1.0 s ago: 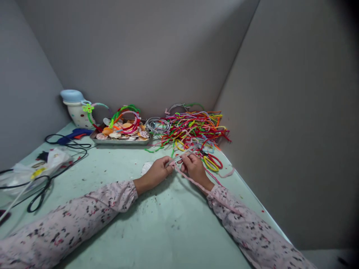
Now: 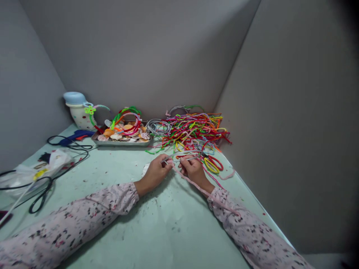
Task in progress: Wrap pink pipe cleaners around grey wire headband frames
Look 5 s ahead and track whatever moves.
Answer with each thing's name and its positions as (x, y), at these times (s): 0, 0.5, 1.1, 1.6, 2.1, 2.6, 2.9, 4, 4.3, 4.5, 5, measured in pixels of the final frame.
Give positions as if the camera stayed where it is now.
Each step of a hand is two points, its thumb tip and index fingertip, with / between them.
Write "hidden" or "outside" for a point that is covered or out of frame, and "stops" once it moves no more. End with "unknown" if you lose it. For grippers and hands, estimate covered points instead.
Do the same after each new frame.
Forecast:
pale pink pipe cleaner: (204, 191) (203, 190) (203, 190) (203, 189) (202, 189) (203, 187) (203, 186) (205, 171) (205, 166) (205, 160) (199, 156)

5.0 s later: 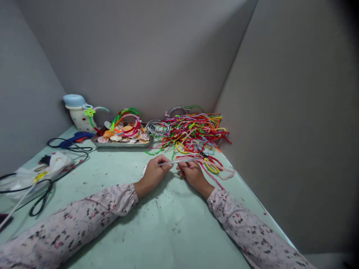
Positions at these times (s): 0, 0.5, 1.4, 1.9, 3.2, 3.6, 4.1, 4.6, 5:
grey wire headband frame: (178, 161) (178, 164) (179, 165) (177, 158) (167, 150) (165, 150) (167, 153) stops
pale pink pipe cleaner: (199, 156) (195, 158) (196, 158) (192, 152) (177, 143) (174, 145) stops
left hand: (173, 164)/(169, 165) (173, 165)/(170, 165) (172, 163)/(171, 165) (171, 162)/(169, 164) (162, 150)/(159, 154) (160, 151)/(157, 154) (161, 148)/(160, 154) stops
right hand: (180, 161)/(178, 169) (180, 161)/(178, 167) (180, 160)/(177, 162) (178, 158)/(176, 166) (163, 149)/(164, 157) (162, 150)/(162, 159) (163, 149)/(164, 157) stops

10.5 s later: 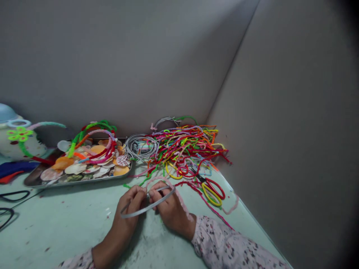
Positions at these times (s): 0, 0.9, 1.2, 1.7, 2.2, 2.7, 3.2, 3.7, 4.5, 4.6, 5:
grey wire headband frame: (149, 207) (159, 196) (157, 193) (156, 187) (150, 178) (156, 195) (157, 215) (154, 217) (164, 214) (164, 214) (162, 222)
pale pink pipe cleaner: (171, 185) (165, 177) (167, 173) (168, 172) (175, 166) (166, 165) (165, 161) (166, 162) (169, 159) (168, 158) (169, 161)
left hand: (146, 189)/(145, 201) (150, 188)/(148, 198) (147, 189)/(147, 200) (150, 191)/(147, 201) (148, 188)/(150, 199) (149, 188)/(149, 196) (147, 189)/(147, 199) (146, 189)/(146, 200) (150, 191)/(150, 188) stops
right hand: (150, 192)/(149, 199) (153, 185)/(153, 195) (152, 188)/(153, 197) (153, 186)/(153, 177) (160, 182)/(159, 170) (156, 184)/(155, 189) (154, 187)/(151, 195) (154, 189)/(151, 197) (157, 183)/(156, 193) stops

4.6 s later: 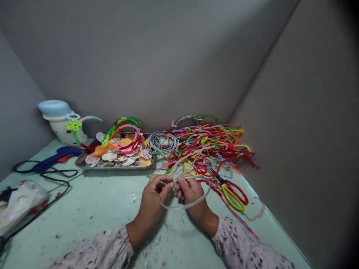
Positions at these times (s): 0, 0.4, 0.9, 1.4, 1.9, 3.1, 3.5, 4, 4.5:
grey wire headband frame: (186, 207) (185, 214) (183, 216) (181, 214) (182, 217) (182, 217) (182, 217) (181, 217) (182, 213)

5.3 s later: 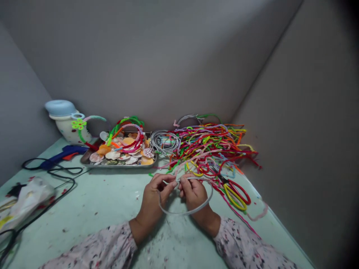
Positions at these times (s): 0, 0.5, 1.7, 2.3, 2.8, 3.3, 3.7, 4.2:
grey wire headband frame: (187, 213) (188, 214) (186, 210) (186, 208) (183, 186) (185, 191) (177, 168) (161, 158)
pale pink pipe cleaner: (198, 156) (195, 166) (200, 170) (205, 183) (198, 186) (196, 202) (209, 197) (207, 191)
right hand: (183, 177)/(180, 185) (183, 178)/(181, 185) (182, 178)/(180, 185) (181, 178)/(179, 185) (185, 174)/(181, 178) (186, 175)/(181, 176) (221, 162)/(215, 158) (224, 153)/(207, 162)

